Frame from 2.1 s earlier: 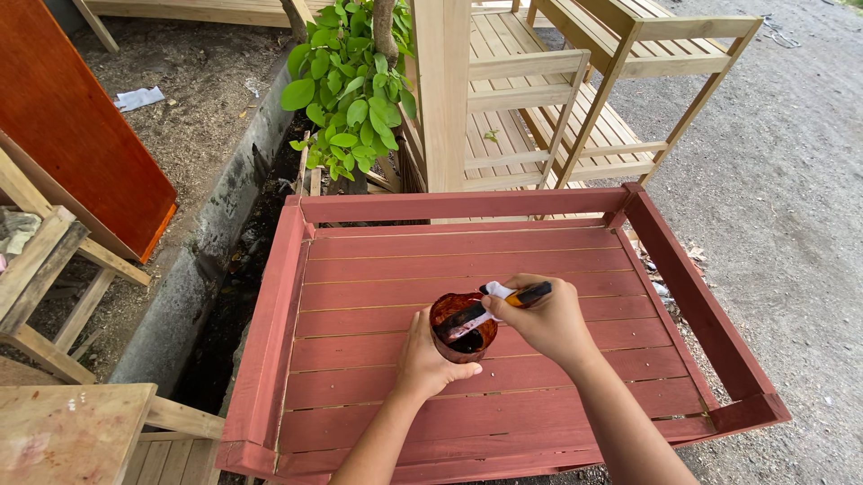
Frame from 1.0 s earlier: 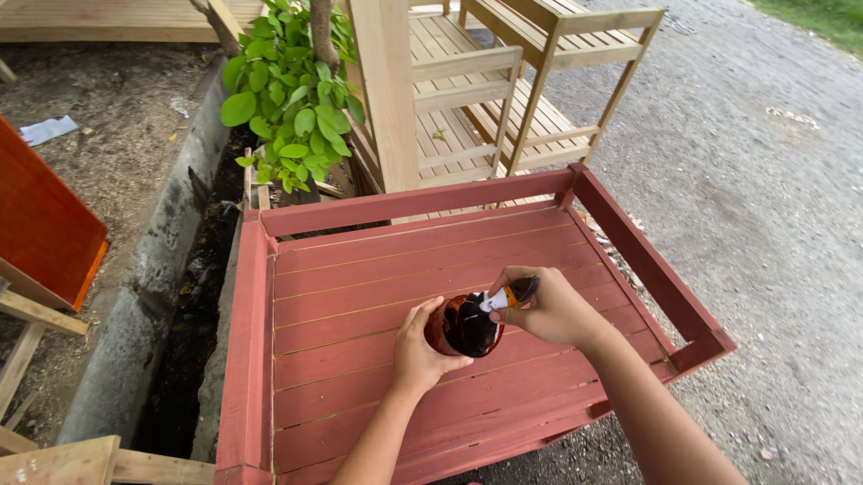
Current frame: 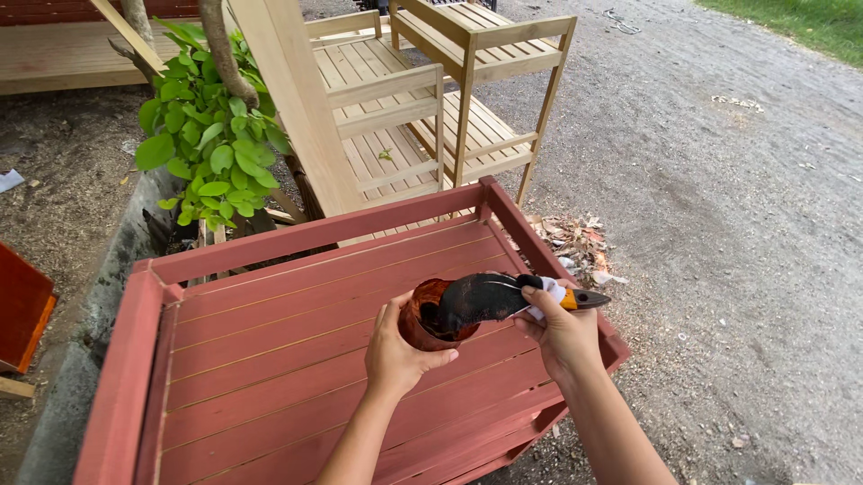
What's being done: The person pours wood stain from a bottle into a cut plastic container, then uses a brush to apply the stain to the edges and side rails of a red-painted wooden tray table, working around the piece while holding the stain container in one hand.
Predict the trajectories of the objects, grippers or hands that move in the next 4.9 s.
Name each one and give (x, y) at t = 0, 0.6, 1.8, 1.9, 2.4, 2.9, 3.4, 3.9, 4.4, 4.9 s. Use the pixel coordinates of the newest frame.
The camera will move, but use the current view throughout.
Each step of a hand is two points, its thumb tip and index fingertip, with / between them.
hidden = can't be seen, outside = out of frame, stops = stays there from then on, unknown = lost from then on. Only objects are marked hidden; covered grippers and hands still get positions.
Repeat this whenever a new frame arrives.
stained cut plastic container: (434, 315) (492, 302) (493, 328) (495, 327) (496, 325) (486, 309) (476, 293) (474, 290) (454, 266) (451, 258)
cloth-wrapped brush with black and orange handle: (523, 298) (648, 284) (644, 306) (634, 309) (653, 307) (635, 303) (584, 242) (609, 278) (531, 185) (586, 256)
left hand: (456, 355)/(414, 295) (527, 328)/(472, 298) (533, 352)/(475, 320) (533, 351)/(476, 321) (534, 349)/(481, 322) (521, 333)/(470, 303) (509, 315)/(461, 286) (506, 310)/(460, 284) (484, 283)/(439, 261) (480, 273)/(438, 253)
right hand: (527, 288)/(541, 286) (657, 280)/(662, 267) (648, 303)/(647, 295) (646, 304)/(646, 296) (659, 304)/(660, 295) (647, 301)/(646, 289) (591, 237)/(596, 232) (616, 271)/(617, 266) (537, 178)/(547, 178) (596, 246)/(600, 239)

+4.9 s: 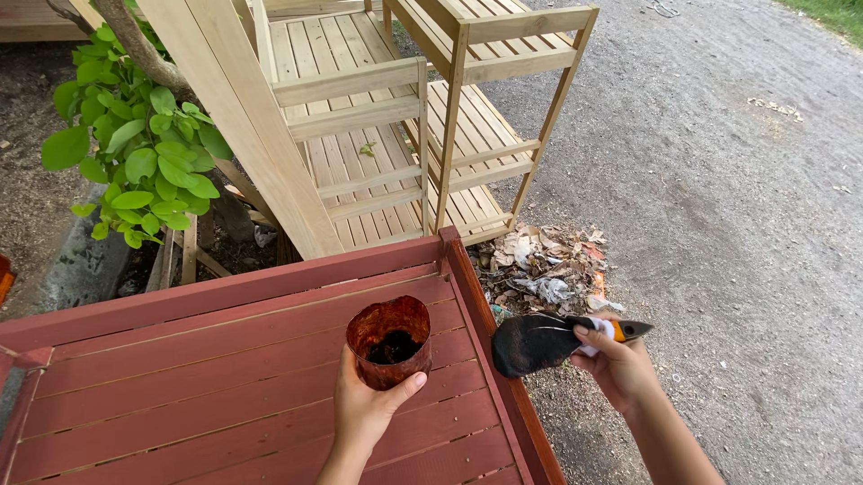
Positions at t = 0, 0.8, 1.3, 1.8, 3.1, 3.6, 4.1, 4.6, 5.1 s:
stained cut plastic container: (390, 342) (380, 340) (370, 337) (363, 339) (391, 442) (364, 458) (359, 446) (370, 444) (387, 437)
cloth-wrapped brush with black and orange handle: (569, 337) (494, 209) (503, 209) (509, 198) (558, 359) (534, 454) (531, 459) (552, 472) outside
left hand: (422, 372)/(378, 329) (412, 368)/(368, 330) (402, 365)/(359, 326) (397, 367)/(353, 330) (435, 477)/(373, 431) outside/(347, 442) outside/(344, 434) outside/(353, 421) outside/(371, 417)
right hand: (582, 328)/(589, 316) (495, 206)/(508, 202) (502, 204)/(513, 198) (505, 195)/(513, 189) (550, 374)/(560, 341) (538, 475)/(522, 443) (533, 481)/(520, 458) outside/(542, 473) outside

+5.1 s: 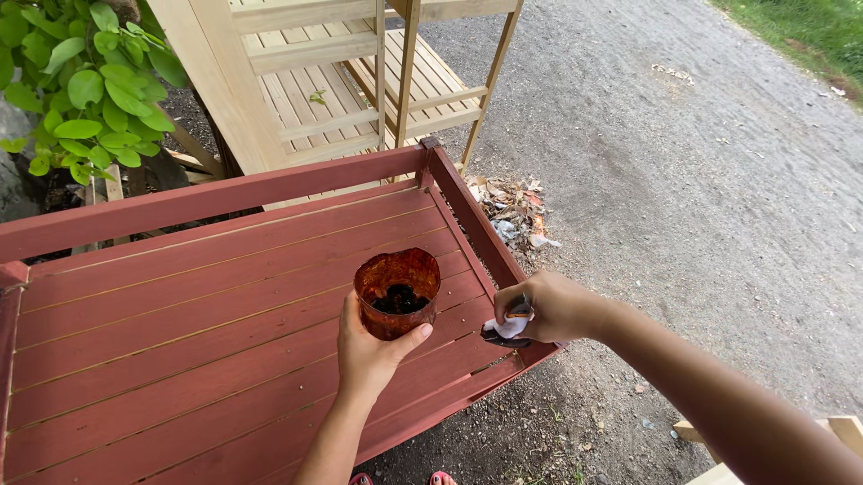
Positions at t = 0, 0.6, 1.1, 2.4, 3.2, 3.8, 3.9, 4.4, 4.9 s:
stained cut plastic container: (398, 294) (387, 288) (388, 286) (367, 290) (363, 262) (360, 264) (361, 265) (362, 263) (367, 259)
cloth-wrapped brush with black and orange handle: (510, 325) (524, 281) (504, 276) (526, 301) (488, 259) (470, 268) (475, 262) (474, 282) (493, 262)
left hand: (429, 325)/(380, 284) (419, 316)/(375, 283) (420, 316)/(375, 281) (395, 322)/(352, 282) (394, 288)/(349, 258) (391, 286)/(347, 256) (392, 287)/(348, 257) (395, 287)/(350, 256) (398, 284)/(353, 252)
right hand: (514, 329)/(506, 323) (523, 294)/(519, 285) (501, 286)/(495, 275) (528, 312)/(514, 303) (489, 265)/(482, 264) (469, 268)/(468, 264) (476, 267)/(470, 259) (472, 285)/(471, 284) (487, 272)/(483, 264)

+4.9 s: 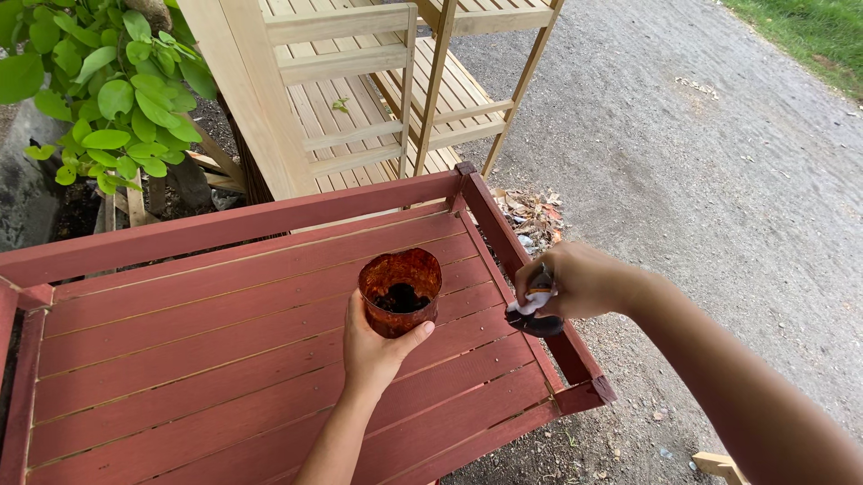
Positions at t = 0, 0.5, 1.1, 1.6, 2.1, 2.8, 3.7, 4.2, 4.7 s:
stained cut plastic container: (401, 292) (400, 294) (389, 293) (396, 288) (390, 283) (388, 273) (381, 278) stops
cloth-wrapped brush with black and orange handle: (535, 303) (533, 300) (555, 314) (485, 234) (486, 225) (486, 274) (474, 232) (500, 279) (462, 227)
left hand: (432, 322)/(385, 283) (432, 323)/(385, 285) (422, 321)/(375, 284) (426, 317)/(376, 281) (420, 310)/(367, 274) (419, 299)/(365, 267) (412, 303)/(358, 270) (406, 299)/(350, 269) (409, 298)/(361, 271)
right hand: (528, 313)/(524, 305) (535, 306)/(524, 301) (558, 322)/(543, 311) (493, 234)/(481, 237) (492, 231)/(480, 230) (499, 274)/(495, 279) (473, 234)/(472, 233) (510, 290)/(494, 293) (466, 246)/(454, 242)

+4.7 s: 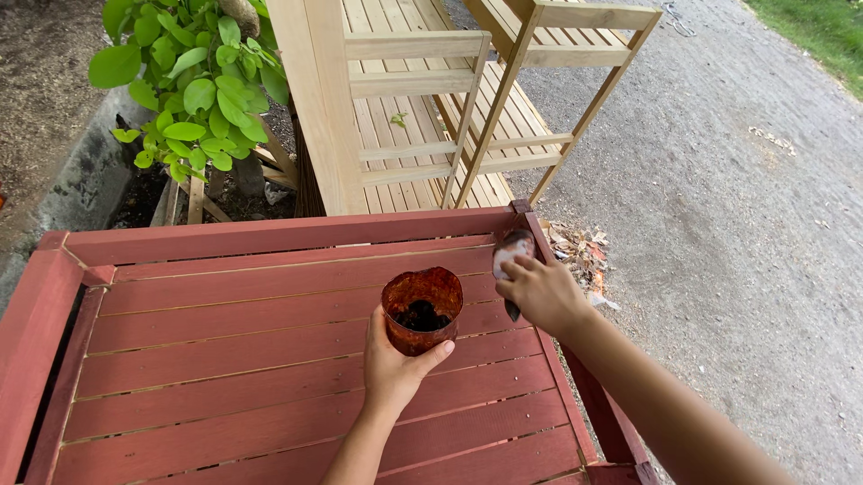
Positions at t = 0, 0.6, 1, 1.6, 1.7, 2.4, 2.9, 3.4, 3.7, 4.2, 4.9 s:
stained cut plastic container: (422, 311) (411, 311) (414, 312) (416, 314) (412, 315) (410, 314) (413, 312) (409, 313) (409, 316) (412, 329) (446, 369)
cloth-wrapped brush with black and orange handle: (512, 271) (517, 273) (521, 274) (512, 283) (506, 269) (507, 270) (507, 267) (512, 267) (536, 333) (511, 260) (581, 469)
left hand: (451, 342)/(405, 303) (443, 340)/(397, 300) (445, 341)/(401, 301) (449, 344)/(403, 300) (444, 347)/(397, 301) (442, 344)/(396, 303) (446, 340)/(400, 300) (443, 341)/(395, 301) (442, 345)/(395, 306) (444, 362)/(395, 316) (475, 413)/(439, 356)
right hand: (514, 292)/(502, 285) (514, 299)/(510, 288) (521, 303)/(509, 293) (511, 316)/(509, 310) (505, 296)/(499, 286) (504, 298)/(498, 295) (506, 293)/(497, 293) (512, 292)/(504, 290) (541, 360)/(531, 359) (503, 293)/(502, 289) outside

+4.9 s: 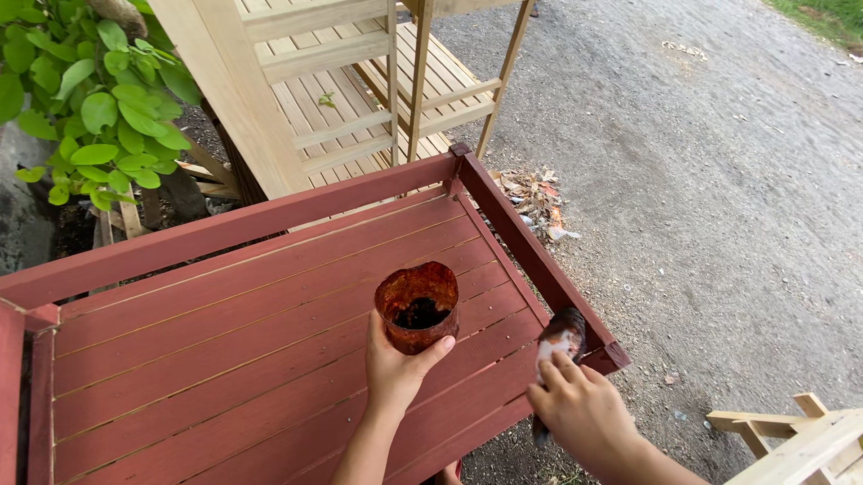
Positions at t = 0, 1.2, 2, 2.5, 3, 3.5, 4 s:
stained cut plastic container: (417, 307) (410, 317) (463, 338) (478, 344) (461, 344) (463, 351) (463, 354)
cloth-wrapped brush with black and orange handle: (554, 362) (538, 359) (669, 424) (618, 435) (600, 412) (582, 414) (573, 411)
left hand: (450, 336)/(408, 298) (444, 347)/(401, 306) (493, 375)/(454, 324) (510, 378)/(468, 326) (495, 378)/(450, 330) (499, 386)/(452, 337) (498, 387)/(453, 341)
right hand: (554, 405)/(539, 387) (530, 396)/(532, 392) (656, 438)/(652, 414) (623, 463)/(615, 429) (597, 451)/(596, 415) (578, 439)/(574, 414) (578, 436)/(569, 409)

